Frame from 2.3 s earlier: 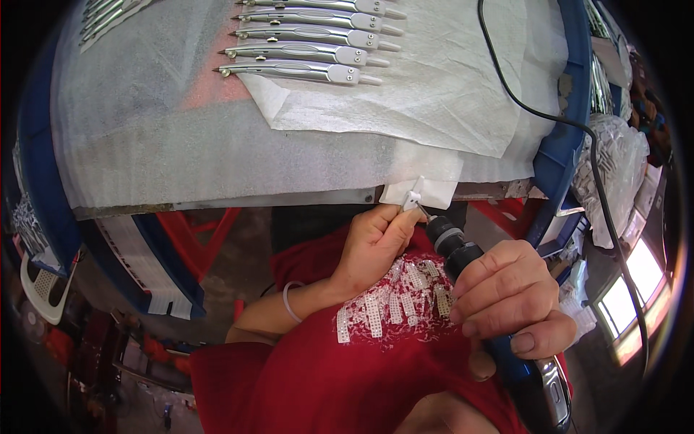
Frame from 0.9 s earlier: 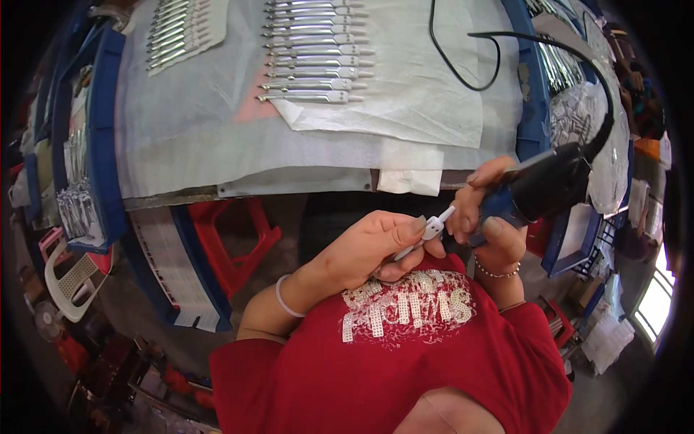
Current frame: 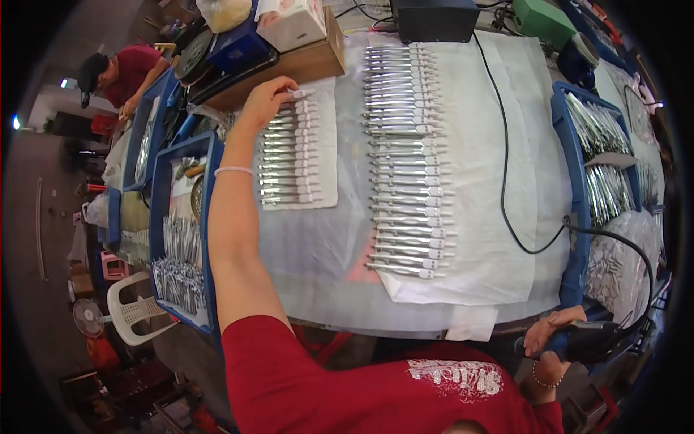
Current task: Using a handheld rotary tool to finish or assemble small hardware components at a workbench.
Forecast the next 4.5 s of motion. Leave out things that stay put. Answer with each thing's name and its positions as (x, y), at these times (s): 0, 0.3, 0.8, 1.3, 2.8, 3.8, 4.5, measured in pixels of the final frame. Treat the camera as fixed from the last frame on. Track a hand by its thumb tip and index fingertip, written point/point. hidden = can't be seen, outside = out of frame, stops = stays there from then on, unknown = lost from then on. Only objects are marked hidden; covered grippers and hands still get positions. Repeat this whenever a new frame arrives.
black and blue corded rotary tool: (580, 342) (575, 333) (567, 339) (559, 368) (538, 383) (526, 366) (496, 330)
silver drawing compass with white head: (406, 130) (406, 130) (406, 130) (406, 130) (408, 126) (455, 352) (461, 339)
left hand: (290, 98)/(294, 91) (293, 98)/(299, 93) (288, 94)/(296, 88) (279, 135)/(289, 123) (402, 134)/(400, 126) (455, 335)/(471, 348) (461, 338)/(467, 352)
right hand: (546, 355)/(560, 317) (541, 346)/(555, 308) (523, 350)/(541, 313) (515, 380)/(532, 342) (494, 390)/(514, 359) (487, 375)/(503, 344) (471, 344)/(482, 324)

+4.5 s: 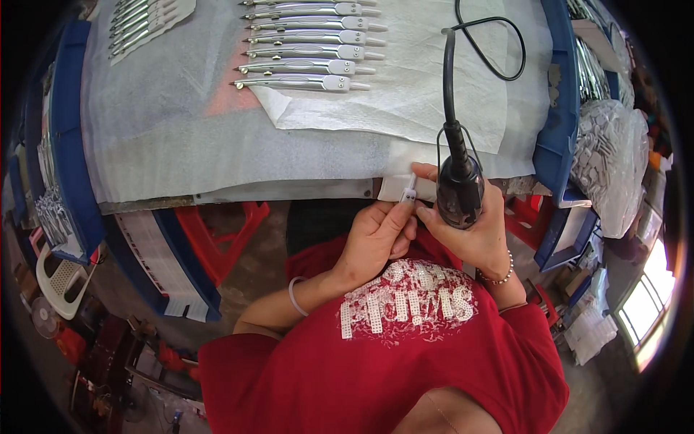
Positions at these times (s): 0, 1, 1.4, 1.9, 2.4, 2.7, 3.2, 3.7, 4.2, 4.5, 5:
black and blue corded rotary tool: (460, 191) (484, 304) (470, 308) (466, 297) (481, 301) (485, 304) (482, 300) (482, 297) (479, 302) (473, 300) (481, 301)
left hand: (403, 202)/(414, 224) (412, 207)/(429, 211) stops
right hand: (422, 211)/(435, 181) (453, 363)/(510, 327) (432, 354)/(478, 331) (428, 346)/(468, 317) (444, 354)/(498, 315) (448, 362)/(501, 325) (449, 339)/(476, 319) (444, 343)/(480, 314) (436, 352)/(485, 326) (448, 345)/(473, 324) (444, 358)/(496, 319)

